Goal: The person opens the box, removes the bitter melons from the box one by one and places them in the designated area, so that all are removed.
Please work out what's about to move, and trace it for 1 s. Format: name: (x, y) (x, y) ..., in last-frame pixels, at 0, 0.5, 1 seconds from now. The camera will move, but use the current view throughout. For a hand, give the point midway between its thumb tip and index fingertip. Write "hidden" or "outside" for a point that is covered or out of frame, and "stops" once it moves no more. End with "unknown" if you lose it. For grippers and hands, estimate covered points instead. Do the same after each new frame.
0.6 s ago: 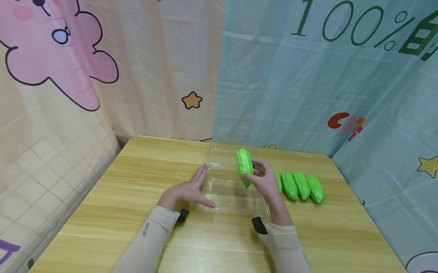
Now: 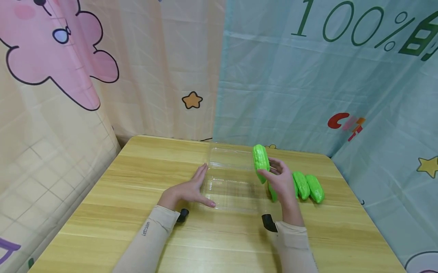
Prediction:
green bitter melon: (261, 162) (274, 162) hidden
right hand: (263, 164) (277, 165) unknown

